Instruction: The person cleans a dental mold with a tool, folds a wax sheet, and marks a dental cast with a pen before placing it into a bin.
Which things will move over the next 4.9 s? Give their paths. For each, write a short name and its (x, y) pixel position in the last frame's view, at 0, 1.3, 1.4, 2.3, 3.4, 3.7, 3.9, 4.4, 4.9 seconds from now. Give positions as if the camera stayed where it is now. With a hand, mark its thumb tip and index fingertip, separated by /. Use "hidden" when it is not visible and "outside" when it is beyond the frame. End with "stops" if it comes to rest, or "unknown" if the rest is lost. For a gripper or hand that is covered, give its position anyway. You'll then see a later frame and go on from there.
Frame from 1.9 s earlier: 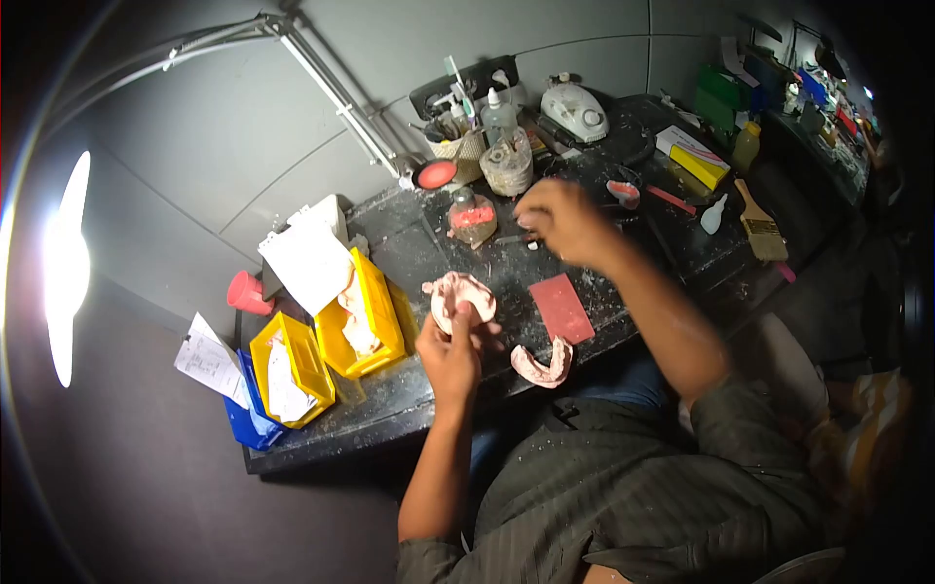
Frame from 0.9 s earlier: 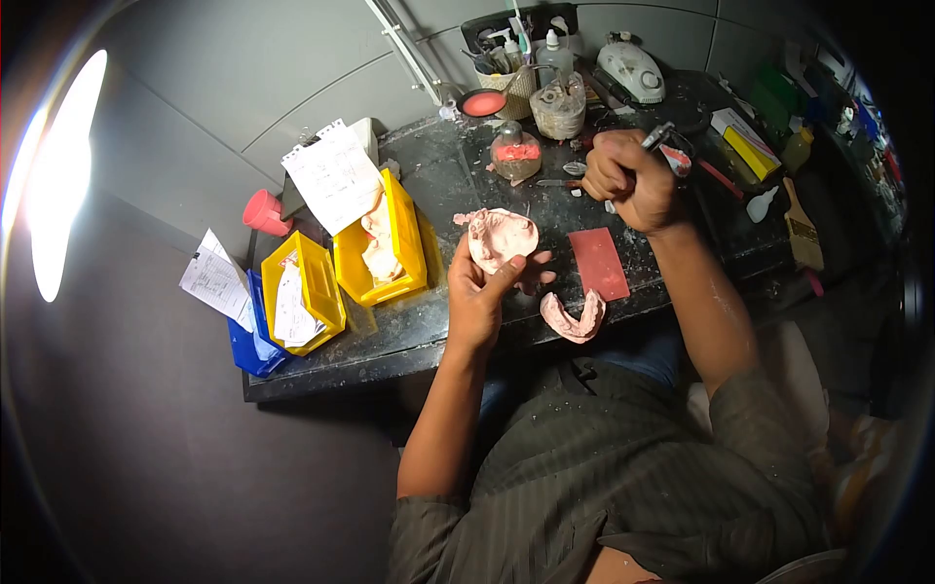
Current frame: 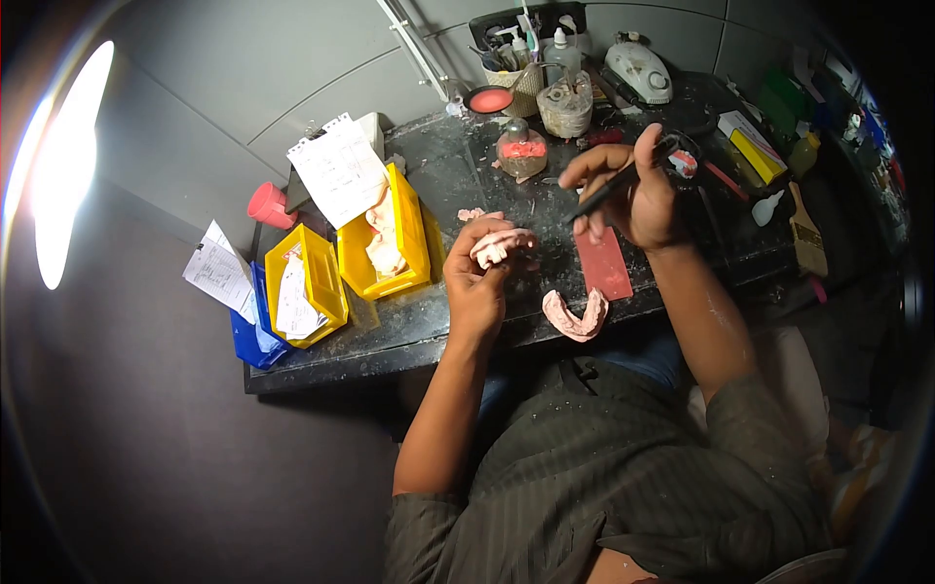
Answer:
pink upper dental cast: (500, 244) (502, 227) stops
black pen: (621, 180) (568, 236) (565, 237) (569, 236) stops
right hand: (659, 129)/(580, 202) (526, 241)/(538, 227) (527, 244)/(539, 230) (527, 245)/(539, 227) (534, 234)/(545, 225) (533, 234)/(537, 223) (532, 235)/(538, 222) (532, 235)/(539, 225) (534, 243)/(543, 233)

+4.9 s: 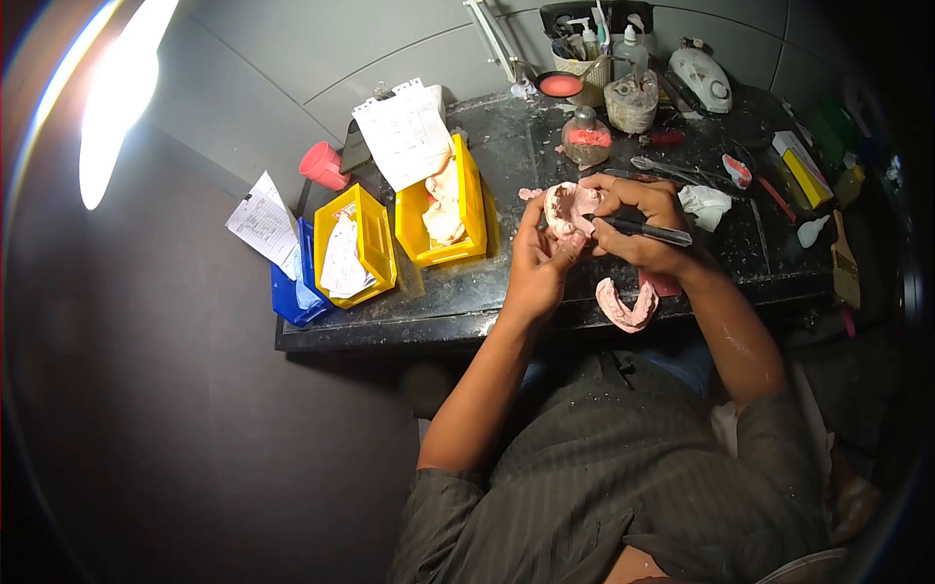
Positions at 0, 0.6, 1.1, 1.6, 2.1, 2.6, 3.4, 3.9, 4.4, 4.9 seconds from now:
black pen: (637, 228) (642, 227) (645, 225) (644, 223) (668, 199) (676, 200) (677, 201) (657, 192) (675, 151) (669, 153)
clipped paper slips: (405, 136) (405, 136) (405, 136) (405, 136) (405, 136) (408, 131) (400, 114) stops
left hand: (584, 235)/(566, 193) (587, 234)/(570, 192) (585, 235)/(570, 192) (588, 234)/(574, 192) (572, 232)/(561, 215) (401, 188)/(403, 151) (321, 87)/(311, 96) stops
right hand: (598, 228)/(608, 219) (605, 229)/(613, 222) (607, 224)/(612, 215) (609, 221)/(616, 211) (627, 198)/(636, 196) (639, 197)/(649, 199) (642, 198)/(651, 200) (625, 189)/(622, 170) (644, 168)/(634, 170) (636, 167)/(630, 172)

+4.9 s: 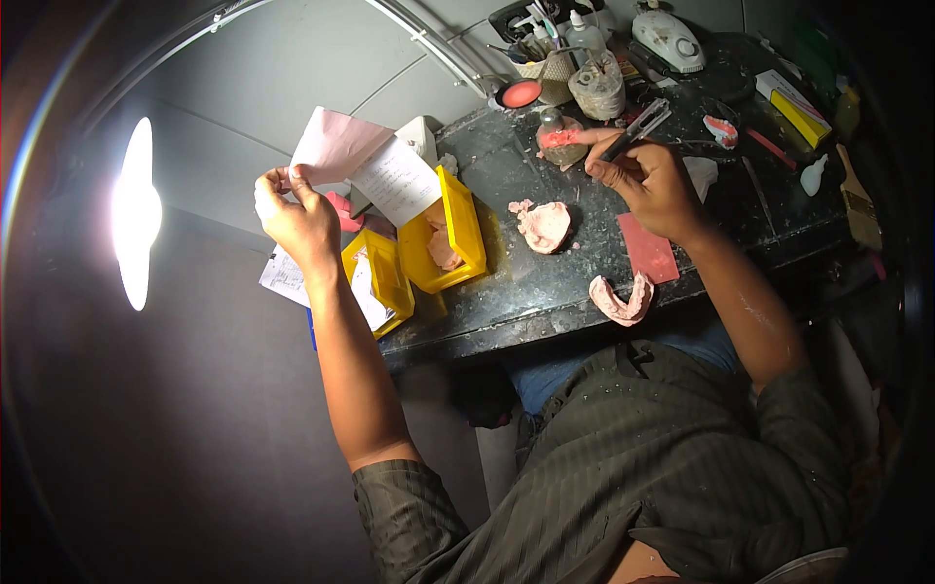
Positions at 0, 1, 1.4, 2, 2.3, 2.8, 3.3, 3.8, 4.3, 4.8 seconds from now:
black pen: (628, 137) (630, 136) (629, 137) (643, 153) (616, 153) (610, 183) stops
pink U-shaped dental cast: (621, 305) (621, 305) (621, 305) (621, 305) (621, 305) (621, 305) (621, 305) (610, 296) (605, 288) (604, 287)
clipped paper slips: (374, 166) (374, 167) (375, 169) (375, 170) (375, 169) (375, 168) (375, 168) (371, 166) (393, 174) (393, 174)
left hand: (295, 169)/(290, 175) (297, 171)/(291, 178) (298, 172)/(292, 180) (294, 173)/(288, 180) (296, 174)/(290, 181) (299, 176)/(293, 183) (295, 173)/(288, 181) (286, 174)/(282, 183) (373, 211)/(368, 211) (404, 227)/(398, 226)
right hand: (594, 163)/(593, 168) (596, 160)/(593, 161) (593, 164)/(592, 164) (613, 154)/(600, 156) (611, 173)/(618, 165) (584, 209)/(639, 198) (594, 213)/(597, 183) (626, 330)/(587, 283) (614, 316)/(593, 273) (613, 317)/(590, 274)

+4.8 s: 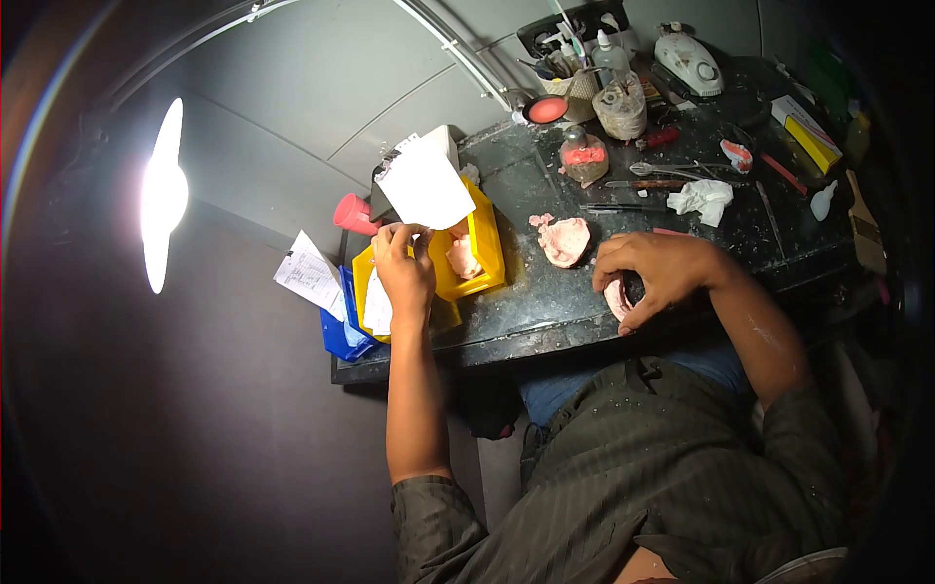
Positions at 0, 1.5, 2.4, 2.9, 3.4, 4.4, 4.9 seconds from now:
black pen: (624, 207) (623, 206) (596, 156) (562, 340) (546, 205) (466, 194) (460, 195)
pink U-shaped dental cast: (619, 302) (637, 266) stops
yellow bin with dental casts: (463, 250) (463, 250) (482, 256) (496, 251) (492, 255) (489, 272) (489, 272)
left hand: (426, 233)/(421, 231) (364, 173)/(369, 161) (411, 183)/(407, 168) (412, 185)/(408, 173) stops
right hand: (628, 332)/(607, 289) (631, 206)/(626, 197) (601, 161)/(607, 166) (524, 319)/(558, 317) (501, 215)/(550, 208) (433, 187)/(437, 173) (433, 190)/(440, 180)

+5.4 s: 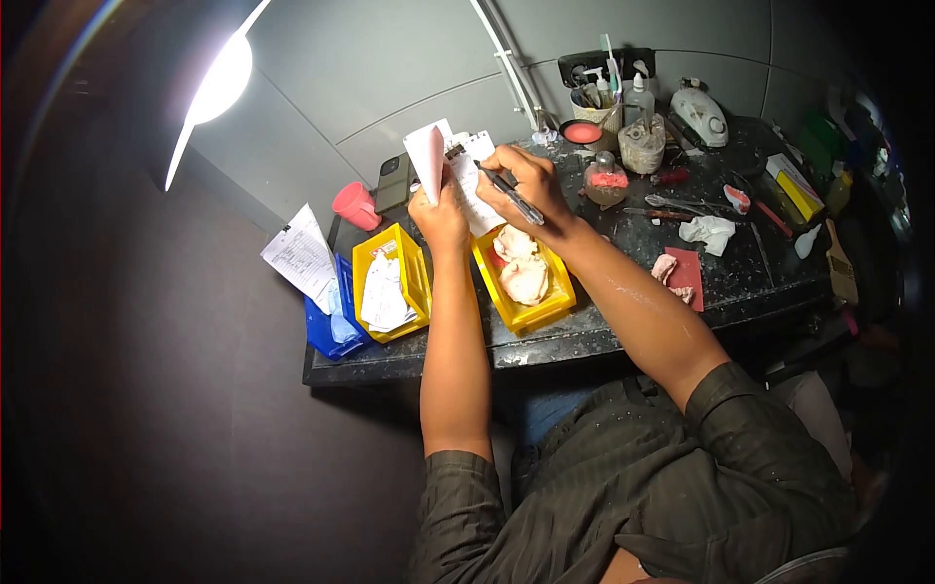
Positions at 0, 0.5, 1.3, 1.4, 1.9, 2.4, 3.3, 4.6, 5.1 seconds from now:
clipped paper slips: (462, 175) (461, 174) (461, 174) (462, 174) (463, 175) (463, 175) (463, 174) (475, 192) (478, 195)
left hand: (448, 178)/(448, 162) (449, 179)/(447, 161) (447, 178)/(445, 158) (447, 178)/(446, 158) (448, 179)/(446, 158) (449, 177)/(446, 156) (449, 175)/(447, 158) (401, 223)/(441, 206) (426, 219)/(426, 197)
right hand: (485, 180)/(495, 170) (486, 174)/(497, 166) (487, 174)/(500, 169) (489, 171)/(503, 167) (493, 171)/(506, 166) (492, 172)/(505, 167) (493, 171)/(507, 167) (539, 135)/(557, 168) (521, 142)/(544, 186)

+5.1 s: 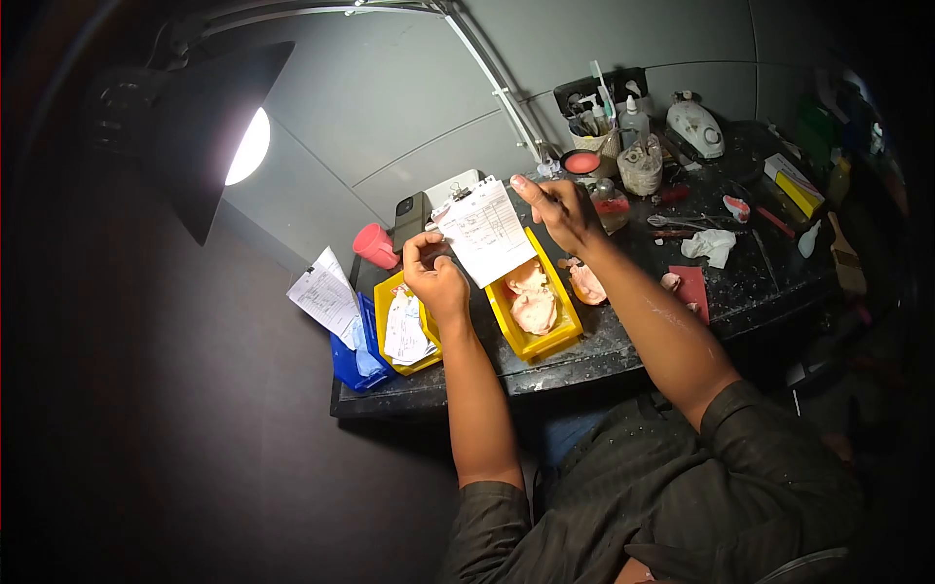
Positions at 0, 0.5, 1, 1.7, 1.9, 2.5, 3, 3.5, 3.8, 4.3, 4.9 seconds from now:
black pen: hidden hidden hidden (562, 183) (553, 188) (547, 197) (539, 204) (550, 208) (515, 223) (506, 244) (505, 243)
clipped paper slips: (486, 232) (487, 232) (487, 237) (490, 228) (487, 235) (488, 239) (494, 243) (488, 232) (484, 241) (472, 220) (474, 217)
left hand: (439, 258)/(438, 237) (441, 255)/(434, 235) (451, 258)/(429, 226) (474, 229)/(472, 219) (446, 233)/(446, 240) (453, 235)/(455, 249) (453, 237)/(456, 252) (453, 210)/(463, 208) (454, 213)/(463, 209) (460, 218)/(467, 218) (461, 218)/(467, 217)
right hand: (519, 182)/(545, 220) (521, 180)/(548, 218) (522, 179)/(550, 219) (528, 178)/(544, 206) (521, 186)/(540, 212) (517, 192)/(537, 221) (511, 206)/(533, 231) (539, 175)/(515, 182) (465, 218)/(461, 202) (470, 228)/(475, 222) (469, 230)/(475, 219)

